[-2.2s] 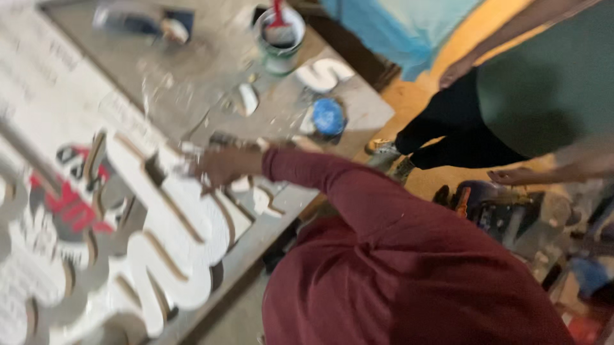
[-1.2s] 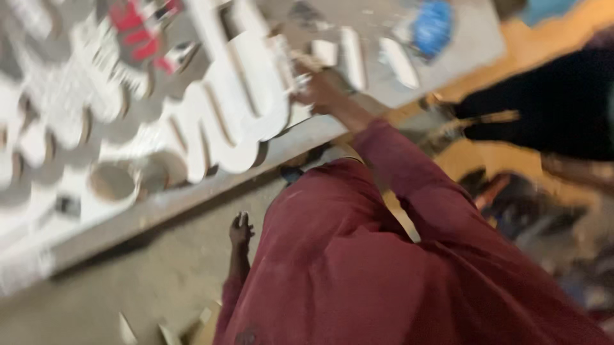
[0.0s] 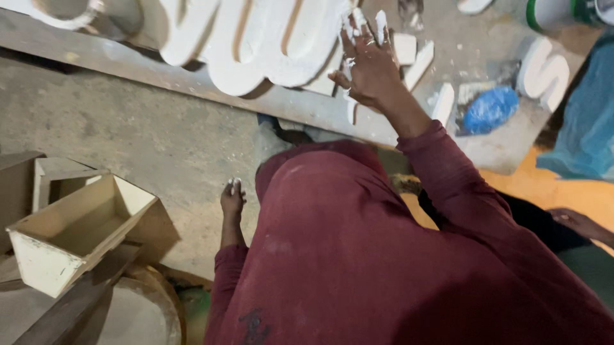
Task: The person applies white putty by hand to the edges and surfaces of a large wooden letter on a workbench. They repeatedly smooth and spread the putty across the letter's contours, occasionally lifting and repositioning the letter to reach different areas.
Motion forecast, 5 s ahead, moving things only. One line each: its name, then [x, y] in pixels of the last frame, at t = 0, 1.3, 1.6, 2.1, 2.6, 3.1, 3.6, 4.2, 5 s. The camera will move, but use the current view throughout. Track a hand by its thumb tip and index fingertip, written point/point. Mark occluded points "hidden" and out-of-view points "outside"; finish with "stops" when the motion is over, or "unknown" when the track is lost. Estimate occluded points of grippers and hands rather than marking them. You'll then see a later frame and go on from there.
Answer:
left hand: [239, 175]/[234, 175] [256, 178]/[251, 177] [259, 178]/[254, 178] [255, 164]/[248, 163] [259, 169]/[253, 168] [259, 168]/[252, 168] [259, 169]/[253, 168] [260, 167]/[254, 166] [387, 66]/[373, 44]

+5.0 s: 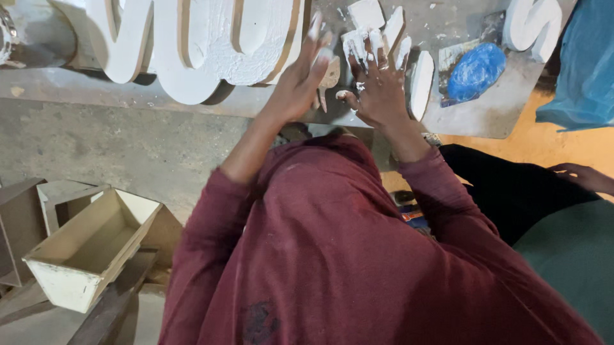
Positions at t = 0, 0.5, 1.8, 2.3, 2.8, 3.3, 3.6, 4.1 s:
open metal putty can: [34, 34] [34, 34] [34, 34] [34, 34] [34, 34] outside outside outside
left hand: [321, 60]/[310, 35] [317, 26]/[320, 18] [311, 27]/[327, 32] [271, 81]/[296, 65] [100, 92]/[12, 98] [56, 40]/outside [62, 51]/outside [64, 64]/outside
right hand: [337, 94]/[351, 55] [336, 102]/[347, 57] [352, 107]/[365, 64] [368, 74]/[388, 31] [134, 36]/[107, 3] [24, 45]/[24, 40] outside/[11, 39] [144, 12]/[137, 7]

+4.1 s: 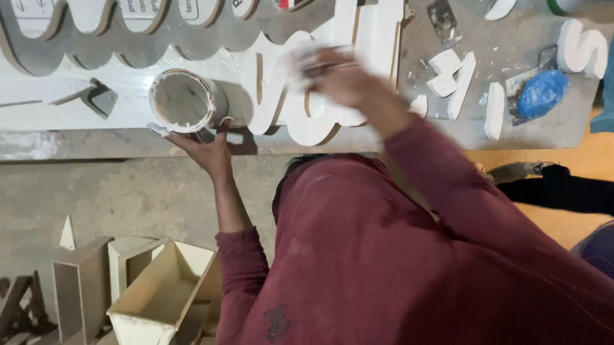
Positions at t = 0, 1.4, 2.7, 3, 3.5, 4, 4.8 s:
large white wooden calligraphy letter: [326, 67] [335, 61] [356, 57] [369, 52] [360, 61] [361, 65] [352, 64]
open metal putty can: [187, 101] [204, 92] stops
left hand: [226, 122]/[163, 126] [343, 106]/[332, 99] [365, 98]/[349, 74] [376, 95]/[367, 73] [352, 123]/[347, 112] [343, 125]/[335, 116] [333, 130]/[323, 119]
right hand: [312, 74]/[306, 71] [423, 10]/outside [412, 86]/[406, 78] [411, 92]/[396, 74] [410, 75]/[406, 47] [435, 37]/[441, 4] [416, 54]/[437, 38]

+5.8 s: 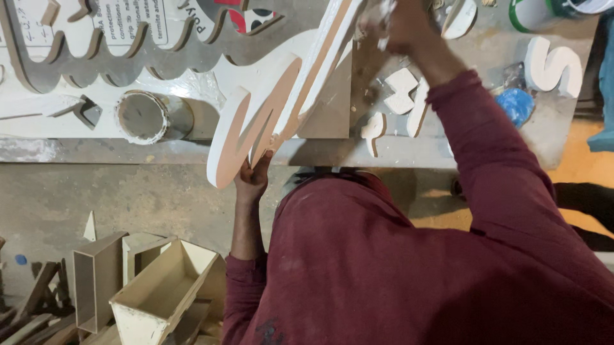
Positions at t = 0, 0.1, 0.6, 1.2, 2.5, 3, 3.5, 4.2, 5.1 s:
large white wooden calligraphy letter: [288, 86] [287, 84] [286, 82] [287, 82] [289, 87] [279, 77] [255, 88] [175, 96] [77, 186]
left hand: [268, 152]/[260, 141] [269, 151]/[259, 141] [266, 149]/[255, 139] [268, 148]/[255, 138] [268, 152]/[259, 141] [258, 145]/[253, 137] [230, 158]/[221, 143] [162, 167]/[157, 148] [112, 235]/[101, 223]
right hand: [363, 33]/[370, 12] [363, 37]/[374, 12] [361, 61]/[370, 21] [370, 60]/[376, 15] [386, 58]/[398, 3] [388, 34]/[392, 2] unknown

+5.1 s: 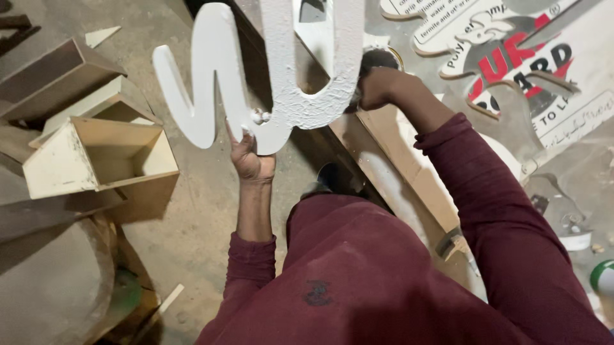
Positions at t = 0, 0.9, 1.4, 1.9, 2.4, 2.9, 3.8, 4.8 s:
large white wooden calligraphy letter: [269, 67] [264, 52] [323, 69] [438, 159] [455, 181] [444, 172] [435, 180] [441, 183]
left hand: [244, 130]/[239, 108] [240, 130]/[233, 108] [278, 125]/[277, 103] [367, 169]/[372, 151] [383, 198]/[387, 174] [366, 199]/[377, 189] [362, 218]/[376, 215] [365, 223]/[378, 219]
right hand: [353, 109]/[360, 95] [347, 99]/[362, 84] [509, 132]/[495, 126] [566, 217]/[590, 212] [582, 248]/[609, 228] outside [569, 240]/outside outside

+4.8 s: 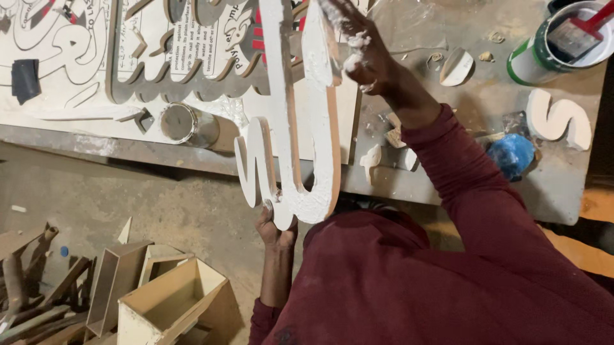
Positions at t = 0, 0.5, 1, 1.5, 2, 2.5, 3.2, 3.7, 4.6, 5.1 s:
large white wooden calligraphy letter: [288, 129] [288, 128] [296, 129] [312, 131] [314, 128] [322, 122] [297, 104] [291, 102] [298, 104] [292, 106]
left hand: [264, 202]/[272, 191] [270, 201]/[279, 189] [276, 196]/[284, 183] [284, 196]/[296, 184] [285, 187]/[296, 177] [292, 184]/[301, 176] [267, 165]/[278, 156] [251, 156]/[264, 151] [248, 153]/[258, 149] [247, 153]/[257, 148]
right hand: [336, 72]/[334, 3] [351, 118]/[339, 88] [380, 71]/[358, 62] [383, 70]/[376, 51] [384, 102]/[382, 83] [376, 127]/[377, 92] [356, 135]/[359, 92] [293, 161]/[288, 110] [277, 142]/[281, 93] [347, 97]/[335, 66]

